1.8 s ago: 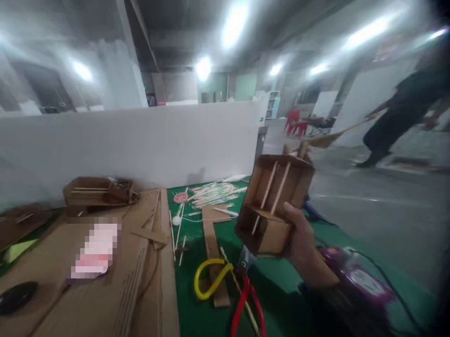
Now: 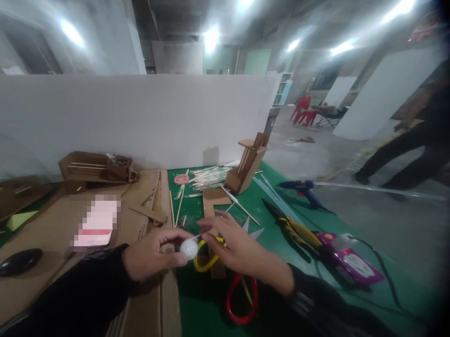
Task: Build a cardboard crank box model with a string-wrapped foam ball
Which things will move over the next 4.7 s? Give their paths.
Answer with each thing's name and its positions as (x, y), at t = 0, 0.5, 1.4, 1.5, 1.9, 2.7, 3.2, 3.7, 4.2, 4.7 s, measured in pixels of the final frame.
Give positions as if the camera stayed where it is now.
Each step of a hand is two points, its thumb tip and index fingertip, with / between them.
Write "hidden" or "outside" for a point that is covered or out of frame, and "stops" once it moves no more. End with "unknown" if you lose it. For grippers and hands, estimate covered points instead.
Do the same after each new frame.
white string-wrapped foam ball: (188, 249) (192, 260) (192, 242) (192, 242) (189, 236) (195, 249) (197, 246) (189, 237) (195, 250) (197, 247)
wooden skewer wound with white string: (237, 203) (241, 205) (241, 205) (241, 205) (241, 205) (241, 205) (241, 205) (244, 209) (245, 216) (246, 218)
left hand: (188, 257)/(196, 242) (190, 268)/(200, 257) (192, 249)/(194, 234) (192, 249)/(195, 231) (192, 240)/(191, 230) (199, 260)/(190, 248) (198, 255)/(194, 240) (193, 242)/(189, 229) (202, 264)/(192, 250) (199, 256)/(198, 236)
right hand: (207, 236)/(199, 229) (210, 233)/(211, 242) (209, 234)/(211, 244) (208, 235)/(211, 245) (206, 240)/(209, 250) (206, 253)/(203, 257) (202, 238)/(199, 242) (200, 254)/(200, 260) (208, 251)/(203, 257) (204, 236)/(200, 240)

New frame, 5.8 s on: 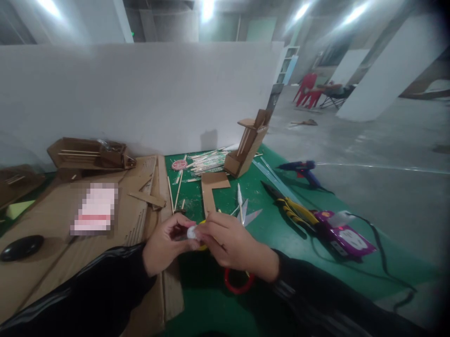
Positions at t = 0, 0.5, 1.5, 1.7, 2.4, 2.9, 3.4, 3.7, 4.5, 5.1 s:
white string-wrapped foam ball: (193, 233) (195, 233) (193, 224) (196, 231) (191, 223) (195, 229) (199, 238) (174, 210) (188, 223) (197, 225)
wooden skewer wound with white string: (240, 202) (240, 203) (236, 210) (237, 210) (228, 242) (221, 272) stops
left hand: (200, 243)/(190, 228) (198, 239)/(192, 227) (191, 226)/(195, 216) (198, 233)/(197, 222) (190, 227)/(193, 214) (196, 234)/(195, 222) (199, 246)/(201, 226) (178, 215)/(175, 202) (188, 228)/(189, 213) (188, 223)/(188, 224)
right hand: (203, 234)/(198, 237) (202, 221)/(197, 224) (201, 237)/(200, 243) (203, 232)/(200, 235) (200, 227)/(199, 234) (205, 231)/(199, 234) (205, 214)/(200, 218) (207, 233)/(202, 238) (200, 235)/(194, 202) (200, 232)/(192, 218)

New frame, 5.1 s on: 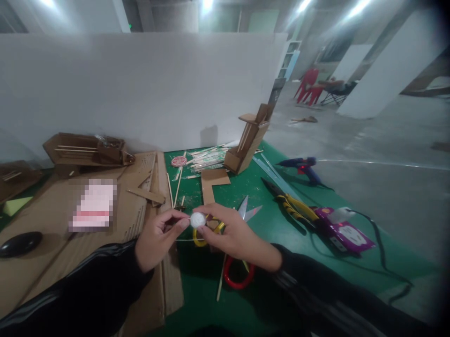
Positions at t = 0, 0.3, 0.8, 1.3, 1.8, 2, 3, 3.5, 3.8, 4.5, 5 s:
white string-wrapped foam ball: (198, 221) (199, 223) (193, 225) (198, 227) (196, 244) (198, 238) (200, 235) (199, 243) (199, 236) (200, 234) (196, 247)
wooden skewer wound with white string: (224, 264) (224, 264) (224, 264) (224, 264) (224, 264) (224, 264) (221, 271) (220, 272) (221, 272) (220, 273) (214, 276)
left hand: (189, 219)/(188, 220) (185, 219)/(185, 226) (191, 230)/(192, 241) (193, 240)/(193, 247) (190, 232)/(191, 233) (190, 227)/(190, 233) (192, 240)/(192, 246) (189, 227)/(190, 233) (193, 232)/(191, 240) (192, 238)/(194, 240) (190, 228)/(190, 233)
right hand: (201, 229)/(192, 214) (200, 231)/(192, 217) (195, 233)/(190, 216) (196, 237)/(199, 225) (197, 262)/(198, 241) (202, 255)/(193, 223) (200, 254)/(201, 233) (206, 266)/(201, 234) (202, 248)/(193, 226) (200, 254)/(202, 227) (203, 272)/(200, 237)

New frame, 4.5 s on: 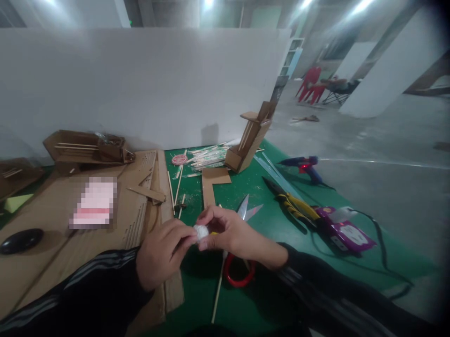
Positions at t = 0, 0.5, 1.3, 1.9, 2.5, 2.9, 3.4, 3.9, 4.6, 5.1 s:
white string-wrapped foam ball: (201, 232) (197, 245) (202, 224) (200, 253) (203, 226) (203, 225) (199, 251) (203, 232) (202, 226) (205, 218)
wooden skewer wound with white string: (221, 271) (215, 274) (209, 268) (193, 279) (192, 274) (193, 274) (194, 281) (190, 278) stops
left hand: (193, 236)/(195, 238) (191, 227)/(191, 231) (195, 238)/(198, 244) (195, 240)/(192, 242) (194, 235)/(192, 242) (192, 238)/(195, 242) (195, 237)/(193, 239) (196, 236)/(191, 245) (194, 238)/(201, 240) (193, 240)/(199, 242)
right hand: (200, 252)/(203, 225) (203, 270)/(201, 235) (198, 240)/(202, 218) (208, 282)/(205, 244) (201, 244)/(198, 221) (196, 242)/(203, 221) (198, 280)/(205, 247) (199, 252)/(197, 227) (200, 241)/(209, 219) (205, 223)/(202, 210)

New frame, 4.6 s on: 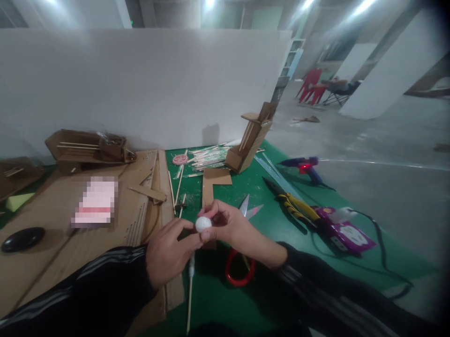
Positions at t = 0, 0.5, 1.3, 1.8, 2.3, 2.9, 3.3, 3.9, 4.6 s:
white string-wrapped foam ball: (203, 225) (207, 217) (202, 247) (203, 225) (200, 227) (202, 243) (202, 227) (201, 230) (205, 237)
wooden skewer wound with white string: (191, 277) (191, 277) (184, 278) (187, 280) (186, 283) (184, 286) (190, 283) (187, 290) (189, 283)
left hand: (195, 237)/(202, 239) (194, 239)/(200, 242) (191, 230)/(192, 233) (193, 232)/(193, 238) (195, 236)/(196, 242) (192, 232)/(195, 234) (197, 235)/(196, 239) (194, 240)/(194, 247) (195, 233)/(195, 235)
right hand: (202, 240)/(211, 219) (206, 222)/(203, 209) (206, 262)/(204, 235) (205, 237)/(200, 218) (199, 240)/(202, 221) (208, 262)/(203, 232) (205, 235)/(198, 219) (201, 246)/(201, 226) (209, 253)/(198, 227)

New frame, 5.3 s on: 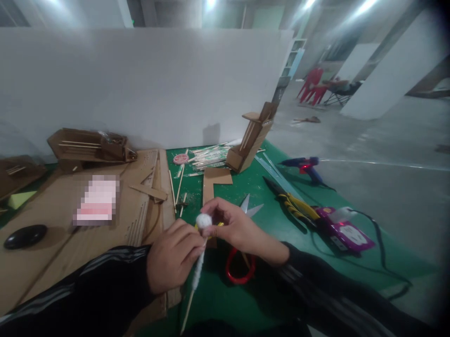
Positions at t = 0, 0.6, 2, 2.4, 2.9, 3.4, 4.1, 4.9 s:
white string-wrapped foam ball: (204, 222) (204, 236) (219, 209) (218, 215) (214, 215) (216, 235) (216, 228) (214, 214)
wooden skewer wound with white string: (195, 282) (189, 288) (206, 284) (207, 283) (206, 280) (208, 273) (212, 273) (214, 278)
left hand: (200, 244)/(203, 250) (193, 227)/(194, 231) (216, 230)/(216, 235) (215, 232)/(216, 239) (212, 232)/(212, 240) (205, 228)/(204, 231) (209, 227)/(209, 230) (205, 234)/(206, 241)
right hand: (201, 235)/(203, 216) (207, 253)/(202, 230) (216, 220)/(221, 199) (219, 222)/(212, 208) (216, 225)/(208, 207) (220, 248)/(214, 228) (224, 241)/(207, 216) (216, 225)/(212, 207)

